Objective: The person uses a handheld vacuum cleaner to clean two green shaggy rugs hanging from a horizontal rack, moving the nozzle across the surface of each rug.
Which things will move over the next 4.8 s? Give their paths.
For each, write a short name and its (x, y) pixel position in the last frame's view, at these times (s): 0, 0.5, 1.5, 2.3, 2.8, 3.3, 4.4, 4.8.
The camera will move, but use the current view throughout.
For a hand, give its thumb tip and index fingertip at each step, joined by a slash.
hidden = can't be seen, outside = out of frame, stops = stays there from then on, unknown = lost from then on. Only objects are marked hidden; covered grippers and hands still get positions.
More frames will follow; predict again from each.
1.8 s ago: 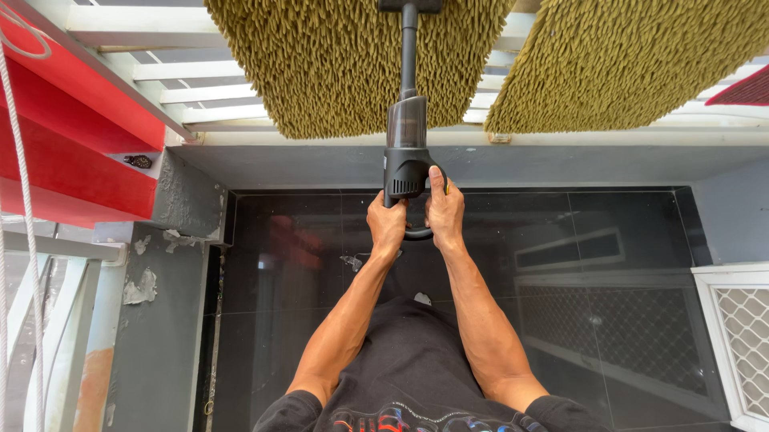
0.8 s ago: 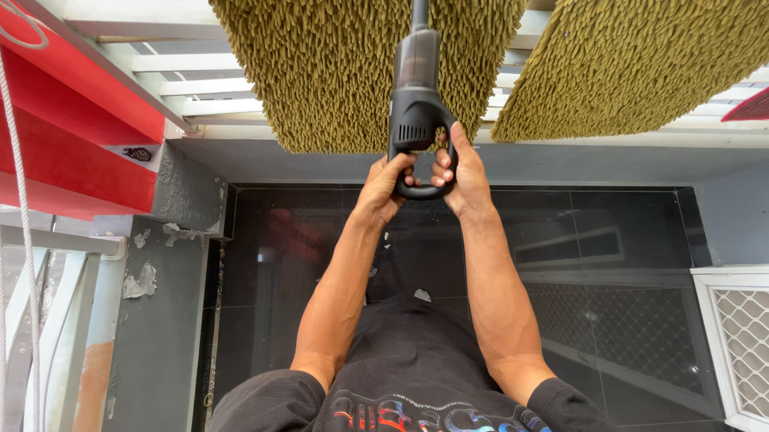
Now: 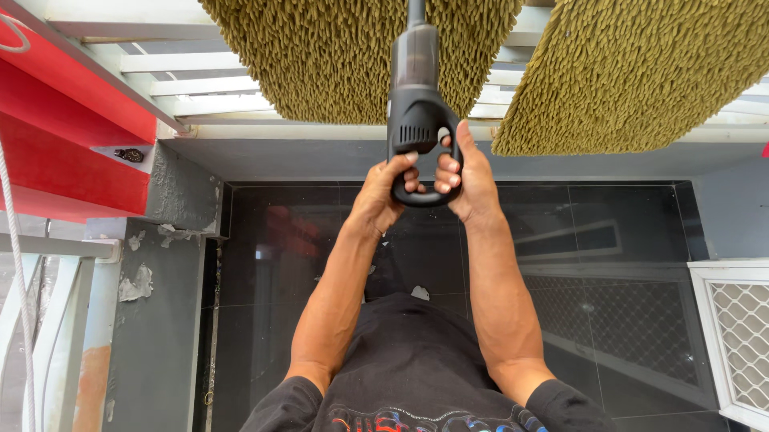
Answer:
black handheld vacuum cleaner: (416, 89) (417, 79) (428, 64) (429, 38) (423, 40) (408, 51) (405, 124) (398, 150)
left hand: (414, 156)/(411, 162) (411, 142)/(409, 147) (394, 134)/(430, 134) (377, 108)/(424, 106) (373, 107)/(415, 104) (370, 106)/(403, 113) (402, 188)/(404, 194) (398, 198)/(400, 193)
right hand: (470, 125)/(448, 143) (468, 113)/(449, 131) (503, 111)/(472, 109) (514, 83)/(483, 78) (500, 84)/(470, 80) (472, 89)/(443, 87) (455, 162)/(433, 177) (430, 176)/(419, 194)

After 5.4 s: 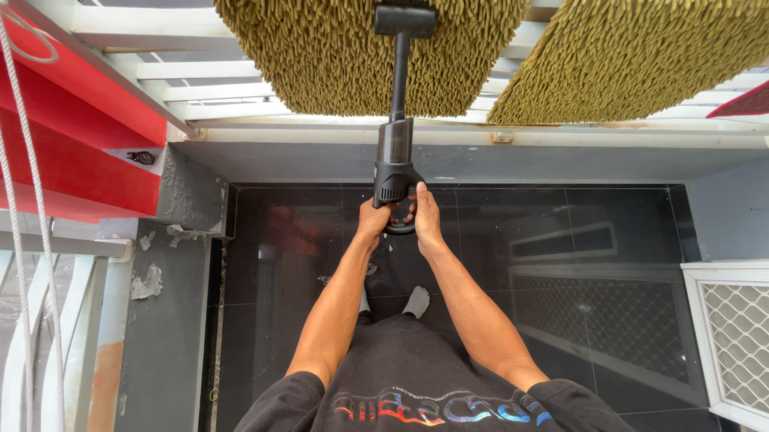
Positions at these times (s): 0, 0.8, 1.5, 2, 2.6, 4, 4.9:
black handheld vacuum cleaner: (394, 161) (394, 167) (393, 172) (393, 178) (391, 180) (390, 188) (392, 171)
left hand: (395, 204)/(395, 202) (393, 213)/(396, 212) (393, 217)/(396, 217) (394, 223)/(394, 224) (396, 227)/(394, 229) (396, 230)/(394, 235) (396, 220)/(393, 223)
right hand: (423, 184)/(409, 200) (420, 191)/(410, 209) (419, 195)/(411, 213) (419, 201)/(410, 219) (418, 201)/(411, 222) (417, 204)/(410, 228) (423, 194)/(414, 218)

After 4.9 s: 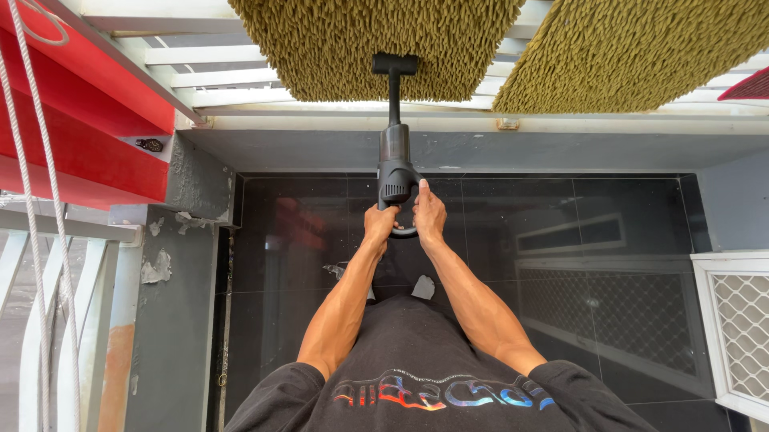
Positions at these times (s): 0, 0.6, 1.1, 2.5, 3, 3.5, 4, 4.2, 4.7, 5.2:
black handheld vacuum cleaner: (394, 158) (396, 155) (400, 128) (396, 159) (397, 161) (394, 165) (392, 169) (391, 171) (390, 176) (394, 181)
left hand: (398, 208)/(395, 210) (398, 204)/(398, 209) (401, 177)/(402, 179) (398, 206)/(399, 208) (397, 209)/(398, 211) (396, 213)/(396, 215) (393, 216)/(390, 217) (392, 217)/(389, 219) (392, 221)/(388, 223) (394, 225)/(390, 229)
right hand: (425, 180)/(417, 206) (430, 181)/(420, 206) (440, 158)/(426, 181) (426, 182)/(420, 208) (424, 185)/(418, 209) (423, 188)/(417, 213) (418, 188)/(413, 214) (417, 190)/(411, 215) (416, 195)/(411, 219) (417, 198)/(410, 222)

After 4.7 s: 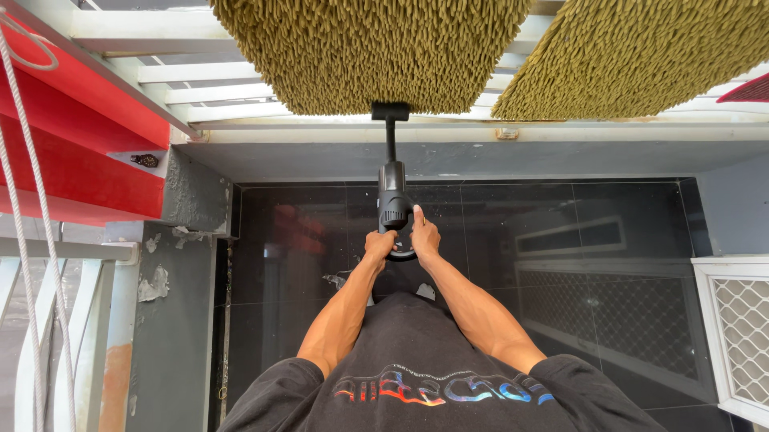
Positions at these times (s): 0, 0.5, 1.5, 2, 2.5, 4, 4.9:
black handheld vacuum cleaner: (392, 190) (395, 194) (399, 162) (399, 133) (401, 117) (394, 102) (394, 65)
left hand: (395, 234)/(390, 236) (396, 238)/(393, 242) (403, 213)/(404, 216) (401, 188)/(403, 190) (403, 181)/(405, 182) (388, 168)/(389, 170) (386, 128)/(390, 129)
right hand: (418, 208)/(413, 232) (419, 212)/(412, 235) (433, 189)/(428, 216) (438, 164)/(424, 187) (445, 151)/(431, 171) (446, 143)/(427, 153) (443, 105)/(425, 116)

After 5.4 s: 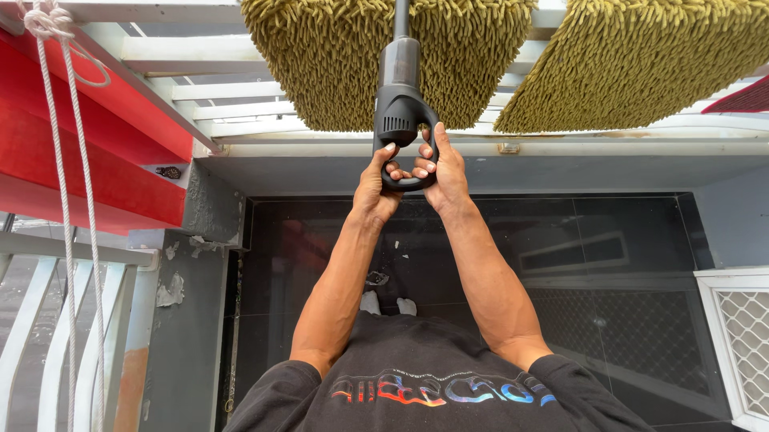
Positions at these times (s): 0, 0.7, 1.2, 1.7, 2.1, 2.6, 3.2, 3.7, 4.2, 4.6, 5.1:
black handheld vacuum cleaner: (399, 88) (399, 125) (395, 129) (401, 131) (388, 95) (397, 122) (398, 147) (398, 116) (401, 85) (404, 91) (404, 140)
left hand: (390, 145)/(394, 147) (390, 187)/(394, 186) (386, 191)/(390, 192) (390, 191)/(394, 191) (381, 155)/(386, 157) (392, 181)/(364, 157) (398, 211)/(370, 180) (424, 218)/(381, 173) (407, 154)/(370, 122) (376, 137)/(406, 142) (415, 192)/(405, 180)
right hand: (446, 126)/(426, 135) (446, 165)/(426, 172) (527, 270)/(598, 248) (462, 220)/(542, 173) (408, 147)/(428, 109) (423, 169)/(436, 137) (427, 189)/(435, 162) (428, 156)/(435, 129) (431, 125)/(438, 98) (461, 124)/(451, 104) (437, 164)/(425, 177)

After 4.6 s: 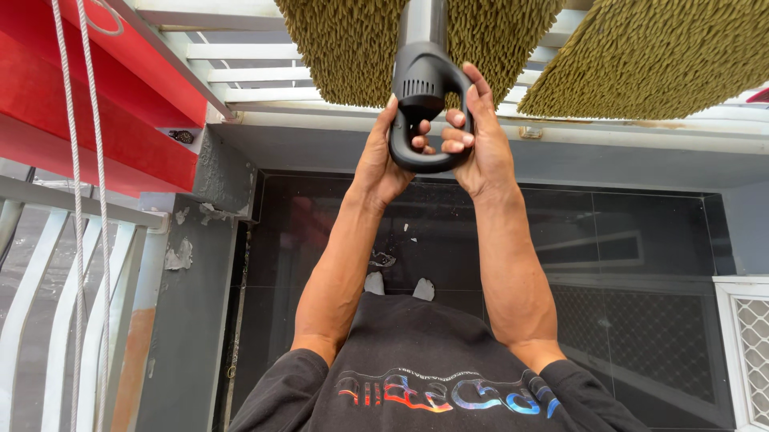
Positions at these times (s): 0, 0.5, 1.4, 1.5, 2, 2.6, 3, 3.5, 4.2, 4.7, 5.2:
black handheld vacuum cleaner: (422, 52) (418, 109) (405, 143) (404, 151) (400, 161) (396, 167) (401, 172) (397, 176) (396, 178) (403, 158) (406, 126)
left hand: (389, 99)/(420, 107) (424, 164)/(416, 152) (405, 183)/(401, 177) (402, 188)/(396, 183) (400, 199)/(390, 194) (398, 207)/(390, 204) (402, 215)/(394, 214) (399, 220)/(394, 223) (394, 221)/(391, 228) (400, 202)/(395, 213) (402, 175)/(397, 180)
right hand: (478, 90)/(469, 69) (450, 135)/(436, 150) (427, 163)/(421, 176) (425, 169)/(421, 179) (419, 180)/(415, 194) (417, 186)/(415, 200) (420, 188)/(415, 209) (418, 193)/(414, 216) (416, 195)/(414, 217) (427, 181)/(427, 209) (434, 151)/(430, 177)

